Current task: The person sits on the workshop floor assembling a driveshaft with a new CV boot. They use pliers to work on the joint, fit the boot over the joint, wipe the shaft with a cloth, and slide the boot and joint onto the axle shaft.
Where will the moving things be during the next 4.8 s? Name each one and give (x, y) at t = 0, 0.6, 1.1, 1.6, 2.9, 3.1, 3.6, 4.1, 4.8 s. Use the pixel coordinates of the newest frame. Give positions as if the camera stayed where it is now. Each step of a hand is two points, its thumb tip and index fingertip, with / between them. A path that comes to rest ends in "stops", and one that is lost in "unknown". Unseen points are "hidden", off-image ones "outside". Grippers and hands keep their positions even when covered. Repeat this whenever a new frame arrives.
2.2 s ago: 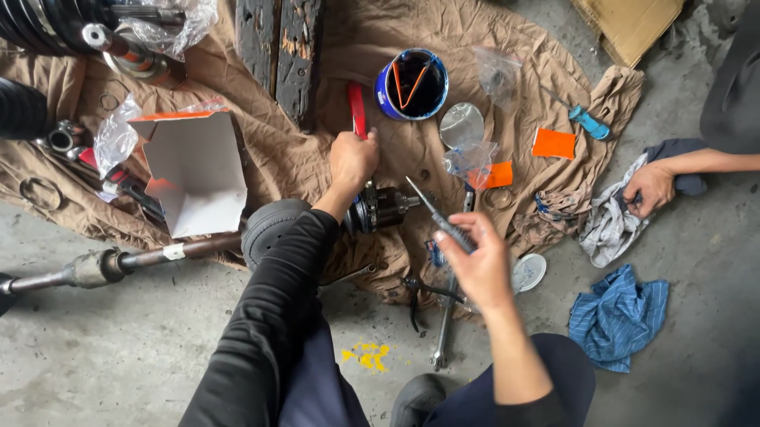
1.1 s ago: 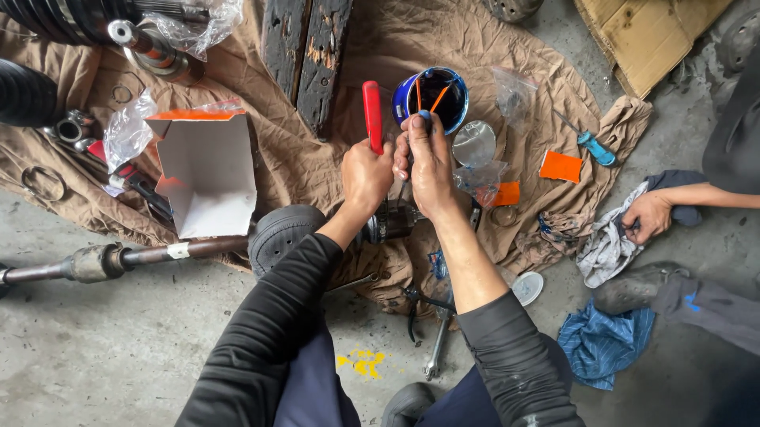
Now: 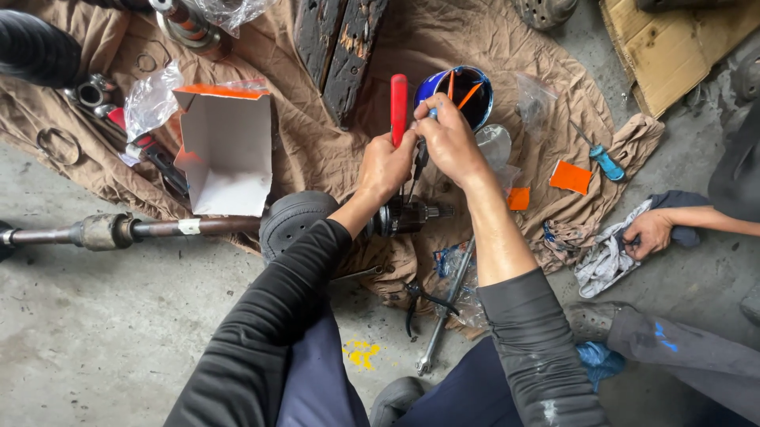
red-handled boot clamp tool: (398, 133) (393, 131) (395, 132) (408, 127) (380, 105) (390, 119) (395, 112) (411, 125) (411, 125)
black-handled screwdriver: (422, 154) (413, 153) (421, 154) (444, 186) (480, 212) stops
left hand: (413, 129)/(413, 152) (410, 131)/(408, 148) (410, 134)/(404, 152) (420, 127)/(415, 144) (371, 79)/(391, 96) (369, 94)/(400, 108) (391, 88)/(404, 104) (398, 227)/(389, 180) (388, 235)/(391, 215)
right hand: (421, 123)/(419, 116) (416, 118)/(410, 121) (423, 121)/(420, 129) (441, 161)/(439, 170) (409, 192)/(418, 170) (416, 172)/(401, 165) (453, 270)/(448, 266) (460, 264)/(466, 263) (438, 261)/(443, 248)

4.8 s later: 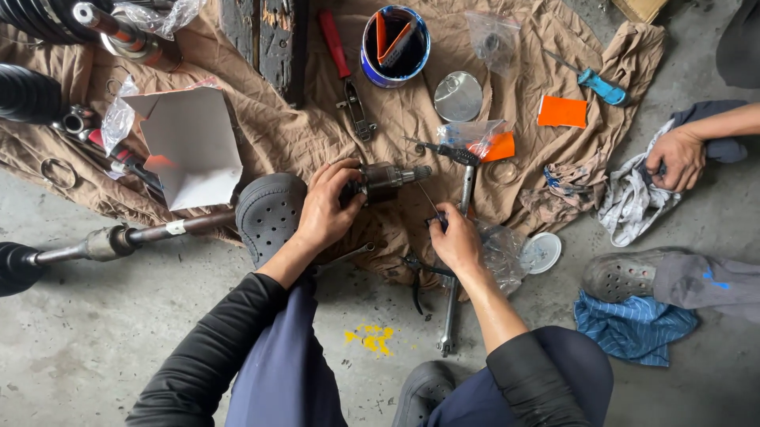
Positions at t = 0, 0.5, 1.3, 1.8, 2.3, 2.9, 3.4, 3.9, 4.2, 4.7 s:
small blue-handled screwdriver: (437, 213) (387, 217) (369, 222) (369, 222) (367, 218) (366, 217) (365, 219) (364, 220) (365, 222) (365, 242)
right hand: (434, 221)/(439, 207) (389, 237)/(388, 218) (375, 236)/(369, 214) (373, 234)/(370, 215) (372, 232)/(369, 215) (373, 231)/(371, 216) (368, 226)/(366, 210) (368, 226)/(363, 212) (368, 227)/(363, 212) (374, 252)/(363, 247)

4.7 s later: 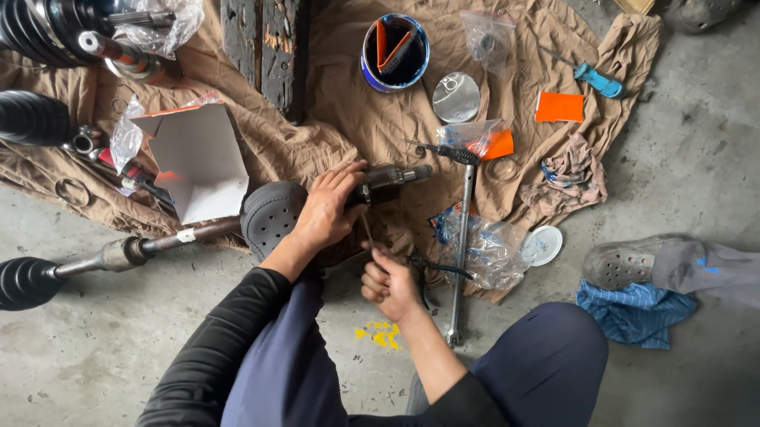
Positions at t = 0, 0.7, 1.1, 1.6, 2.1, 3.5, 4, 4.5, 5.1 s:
small blue-handled screwdriver: (370, 240) (407, 186) (452, 201) (433, 207) hidden (435, 205) (435, 205) (435, 205) (434, 224)
driveshaft with CV joints and boots: (216, 228) (215, 229) (217, 226) (223, 220) (231, 218) (222, 220) (219, 221) (237, 213) (241, 211)
left hand: (362, 210)/(366, 176) (363, 208)/(367, 187) (369, 181)/(364, 176) (369, 185)/(365, 175) (374, 188)/(370, 173) (367, 191)/(361, 172) (365, 186)/(362, 172) (370, 180)/(369, 173) (373, 177)/(371, 172)
right hand: (380, 249)/(369, 245) (404, 189)/(399, 196) (451, 207)/(447, 212) (433, 213)/(432, 220) (422, 220)/(419, 220) (413, 249)/(413, 239) (406, 237)/(406, 226) (447, 231)/(451, 222) (440, 244)/(440, 224)

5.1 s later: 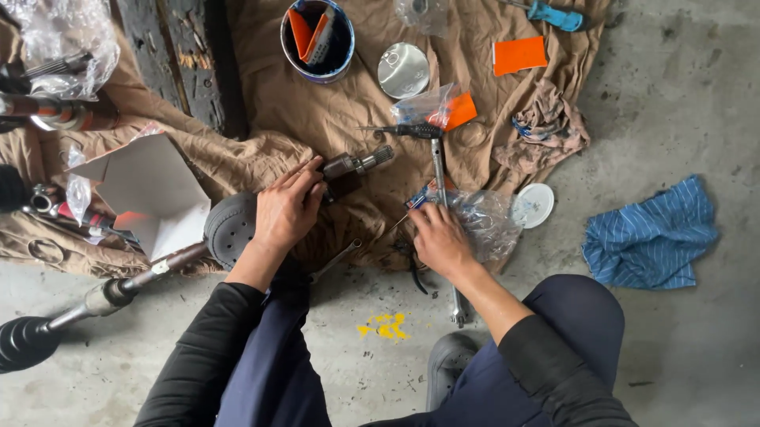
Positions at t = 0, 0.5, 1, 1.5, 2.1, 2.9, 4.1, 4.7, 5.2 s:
small blue-handled screwdriver: (411, 211) (380, 214) (343, 218) (336, 221) (336, 221) (337, 218) stops
driveshaft with CV joints and boots: (192, 253) (192, 253) (207, 248) (209, 242) (210, 239) (212, 238) (208, 244) (211, 243) (214, 240)
right hand: (420, 231)/(415, 210) (420, 221)/(415, 210) (349, 228)/(343, 211) (343, 232)/(335, 213) (341, 232)/(334, 214) (342, 228)/(336, 211) stops

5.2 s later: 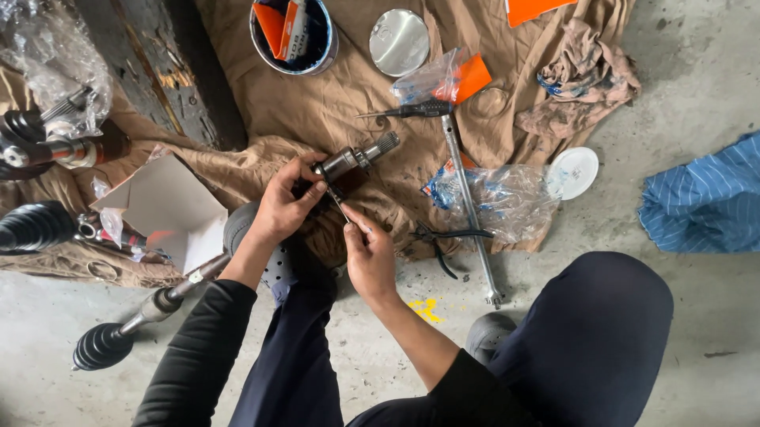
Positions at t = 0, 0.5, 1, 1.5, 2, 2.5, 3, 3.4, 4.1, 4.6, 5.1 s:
driveshaft with CV joints and boots: (222, 262) (227, 260) (222, 261) (231, 254) (232, 258) (233, 258) (232, 256) (228, 259) (229, 257) (237, 256) (242, 254)
right hand: (345, 227)/(340, 208) (347, 224)/(343, 206) (346, 228)/(340, 210) (346, 225)/(341, 207) (346, 225)/(340, 208) (357, 229)/(351, 211) (351, 224)/(345, 206) (346, 222)/(341, 205) (357, 232)/(354, 216) (355, 229)/(348, 215) (356, 222)/(350, 207)

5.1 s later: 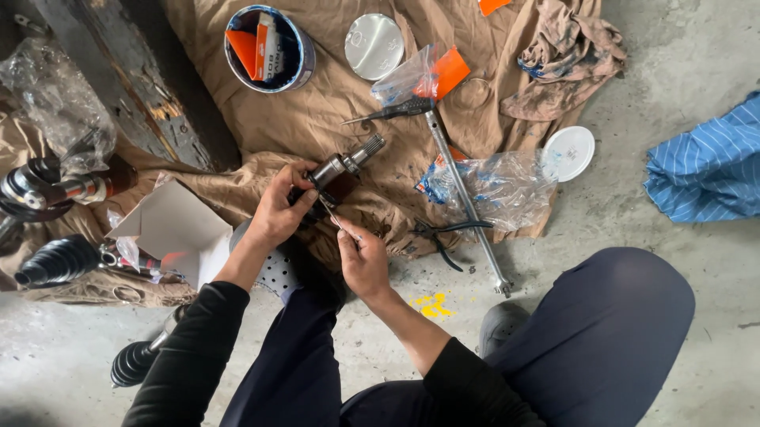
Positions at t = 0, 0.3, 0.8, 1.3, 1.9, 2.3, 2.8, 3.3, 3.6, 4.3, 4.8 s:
small blue-handled screwdriver: (335, 219) (335, 217) (338, 221) (335, 219) (370, 219) (483, 117) (467, 102) stops
driveshaft with CV joints and boots: (232, 270) (230, 269) (235, 271) (242, 261) (231, 273) (225, 279) (216, 289) (219, 283) (224, 281) (240, 278) (241, 279)
long silver socket bar: (467, 203) (467, 203) (467, 203) (467, 203) (467, 203) (467, 203) (473, 197) (510, 184) (407, 180) (337, 179) (331, 169)
left hand: (315, 195)/(306, 189) (316, 193)/(307, 186) (313, 196)/(305, 190) (314, 193)/(307, 185) (316, 194)/(308, 184) (317, 194)/(307, 183) (308, 202)/(294, 188) (313, 203)/(292, 180) (320, 198)/(280, 179) (325, 196)/(293, 179) (325, 196)/(295, 182)
right hand: (341, 229)/(335, 215) (340, 228)/(333, 215) (344, 231)/(337, 218) (339, 231)/(333, 217) (373, 233)/(369, 228) (477, 147)/(493, 123) (487, 248)/(499, 228) (536, 258)/(527, 282) (457, 235)/(468, 245) (382, 223)/(404, 228) (379, 226)/(404, 237)

